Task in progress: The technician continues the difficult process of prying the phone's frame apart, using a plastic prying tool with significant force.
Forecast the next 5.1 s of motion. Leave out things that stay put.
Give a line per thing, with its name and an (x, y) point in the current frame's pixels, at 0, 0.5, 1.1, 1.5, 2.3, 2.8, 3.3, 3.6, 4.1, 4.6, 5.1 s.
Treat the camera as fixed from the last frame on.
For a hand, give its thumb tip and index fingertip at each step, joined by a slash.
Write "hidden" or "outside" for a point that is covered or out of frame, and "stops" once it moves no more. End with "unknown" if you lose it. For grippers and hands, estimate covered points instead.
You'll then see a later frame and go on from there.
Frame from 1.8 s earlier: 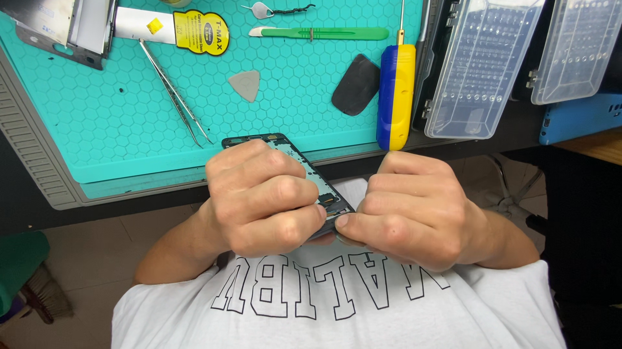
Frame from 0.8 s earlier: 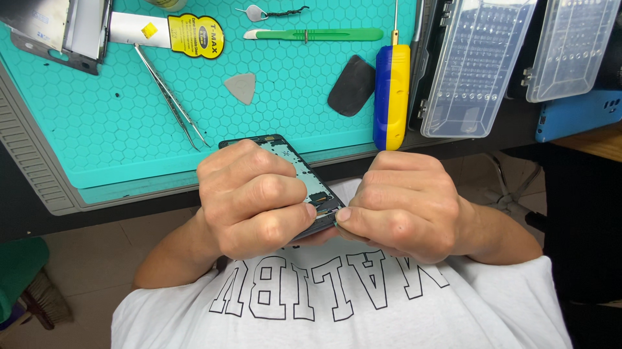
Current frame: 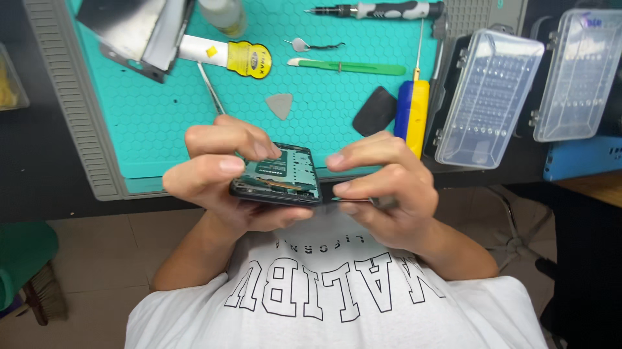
opened Samsung phone frame: (279, 175) (244, 156) (276, 193) (291, 199) (282, 197) (279, 197) (279, 187) (279, 179) (300, 182) (303, 179) (287, 178)
thin flat prying blade: (352, 201) (297, 218) (352, 204) (364, 215) (325, 218) (323, 219) (304, 203) (300, 190) (311, 198) (309, 198) (289, 200)
left hand: (318, 224)/(242, 185) (226, 245)/(214, 120) (211, 188)/(315, 166) (259, 245)/(329, 173) (275, 244)/(325, 178) (273, 243)/(329, 176) (275, 221)/(323, 171) (271, 216)/(319, 173) (291, 203)/(293, 175) (288, 199)/(289, 172) (254, 197)/(275, 173)
right hand: (356, 211)/(349, 201) (289, 222)/(286, 213) (348, 208)/(342, 193) (366, 207)/(363, 197) (322, 215)/(313, 201) (321, 211)/(312, 203) (309, 190)/(311, 185) (307, 164)/(322, 178) (333, 166)/(356, 188) (341, 170)/(362, 184) (330, 177)/(355, 177)

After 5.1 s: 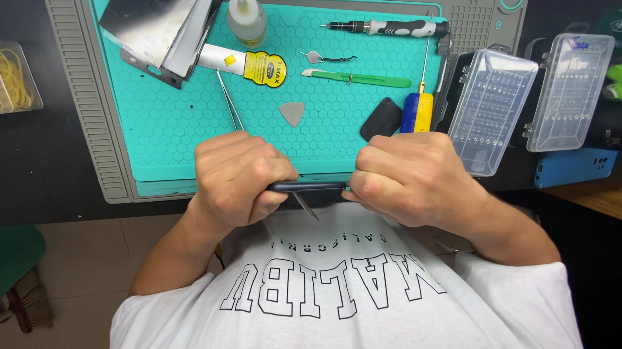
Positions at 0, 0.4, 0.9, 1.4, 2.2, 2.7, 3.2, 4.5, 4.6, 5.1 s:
opened Samsung phone frame: (307, 186) (269, 195) (242, 177) (257, 170) (229, 174) (220, 188) (219, 193) (248, 186) stops
thin flat prying blade: (305, 207) (302, 198) (297, 187) (321, 230) (329, 224) (335, 220) (329, 219) hidden hidden (324, 216)
left hand: (280, 203)/(292, 180) (299, 202)/(257, 181) (286, 194)/(240, 172) (221, 131)/(245, 134) (115, 179)/(216, 112) (107, 204)/(202, 129) (107, 216)/(203, 133) (146, 194)/(256, 144) (151, 190)/(253, 137) (163, 193)/(255, 136)
right hand: (345, 185)/(367, 186) (311, 198)/(316, 188) (313, 193)/(309, 191) (307, 235)/(312, 244) (339, 220)/(336, 223) (344, 218)/(340, 228) (339, 218)/(337, 223) (346, 227)/(345, 231) (348, 227)/(346, 231) (337, 223)/(344, 229)

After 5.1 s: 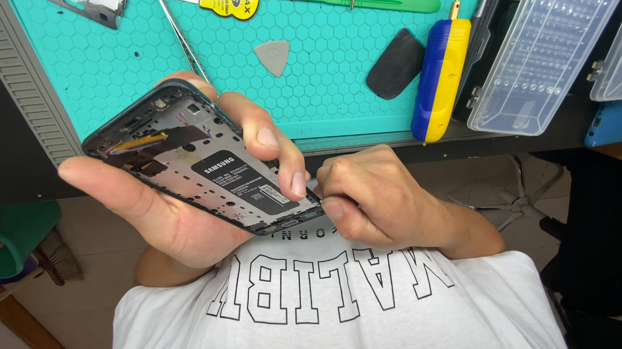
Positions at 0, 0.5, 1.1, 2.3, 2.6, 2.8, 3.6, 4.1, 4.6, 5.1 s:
opened Samsung phone frame: (204, 165) (244, 159) (274, 188) (294, 204) (295, 216) (294, 213) (295, 211) (300, 214) (306, 220) (307, 221)
thin flat prying blade: (315, 195) (319, 175) hidden hidden hidden hidden hidden hidden hidden (343, 204)
left hand: (77, 184)/(199, 95) (127, 160)/(218, 52) (188, 168)/(271, 130) (204, 200)/(293, 167) (209, 207)/(296, 176) (206, 203)/(291, 173) (214, 204)/(299, 171) (220, 184)/(308, 175) (224, 211)/(311, 195) (227, 190)/(310, 191)
right hand: (330, 207)/(341, 208) (331, 186)/(338, 189) (341, 180)/(340, 184) (348, 197)/(347, 195) (350, 201)/(351, 203) (344, 195)/(349, 200) (345, 193)/(354, 197) (349, 200)/(347, 206) (351, 207)/(345, 210) (358, 204)/(357, 210)

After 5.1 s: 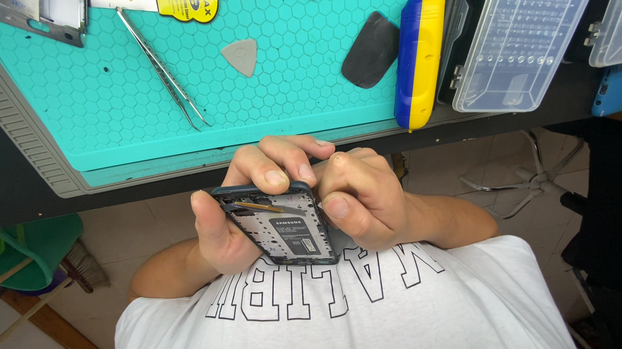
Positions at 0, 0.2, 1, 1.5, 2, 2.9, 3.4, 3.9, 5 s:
opened Samsung phone frame: (278, 225) (280, 224) (278, 218) (285, 226) (289, 224) (288, 234) (293, 235) (302, 222) (282, 204)
thin flat prying blade: (320, 204) (321, 206) hidden hidden (334, 191) (338, 185) (340, 182) hidden (347, 148)
left hand: (195, 200)/(278, 195) (196, 207)/(281, 198) (201, 208)/(279, 186) (204, 223)/(290, 205) (216, 220)/(298, 201) (212, 218)/(305, 196) (221, 230)/(318, 205) (233, 205)/(333, 180) (315, 140)/(310, 196)
right hand: (332, 203)/(338, 208) (333, 207)/(337, 209) (329, 193)/(335, 199) (339, 201)/(340, 200) (346, 193)/(342, 196) (352, 185)/(352, 190) (363, 173)/(365, 185) (360, 182)/(386, 179) (342, 171)/(329, 148)

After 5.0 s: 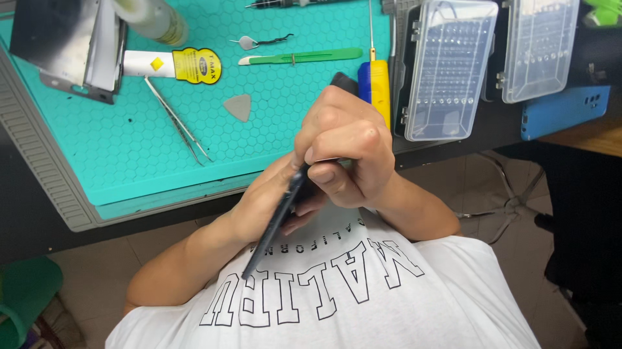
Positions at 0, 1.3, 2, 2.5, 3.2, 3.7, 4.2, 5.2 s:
opened Samsung phone frame: (279, 215) (290, 194) (273, 178) (241, 186) (225, 186) (234, 185) (246, 186) (248, 190)
thin flat prying blade: (330, 161) (429, 227) (360, 218) (359, 153) (333, 153) (318, 198) (311, 216) (312, 224)
left hand: (306, 161)/(302, 211) (272, 199)/(278, 193) (288, 207)/(300, 215) (216, 213)/(211, 226) (192, 223)/(190, 236) (219, 230)/(207, 228) (271, 231)/(244, 223) (280, 230)/(252, 230)
right hand: (327, 176)/(318, 162) (424, 235)/(416, 211) (348, 214)/(370, 211) (335, 148)/(329, 147) (338, 157)/(337, 176) (319, 200)/(323, 191) (319, 217)/(312, 204) (305, 220)/(306, 209)

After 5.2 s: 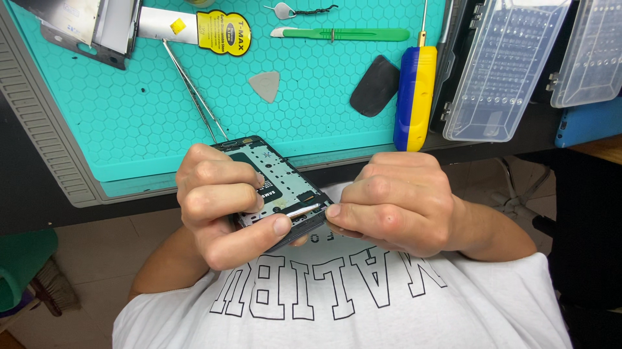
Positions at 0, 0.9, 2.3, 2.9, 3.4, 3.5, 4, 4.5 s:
thin flat prying blade: (340, 230) (347, 230) (357, 217) (345, 223) (342, 223) (340, 224) (342, 237) (336, 230)
left hand: (304, 233)/(276, 234) (285, 204)/(290, 227) (308, 221)/(285, 221) (282, 213)/(285, 234) (307, 236)/(287, 230) (305, 236)/(285, 230) (307, 241)/(285, 231) (300, 233)/(295, 236)
right hand: (333, 225)/(334, 212) (341, 221)/(346, 216) (359, 205)/(345, 202) (355, 224)/(358, 220) (350, 219)/(354, 221) (349, 224)/(353, 223) (351, 236)/(350, 231) (349, 229)/(352, 226)

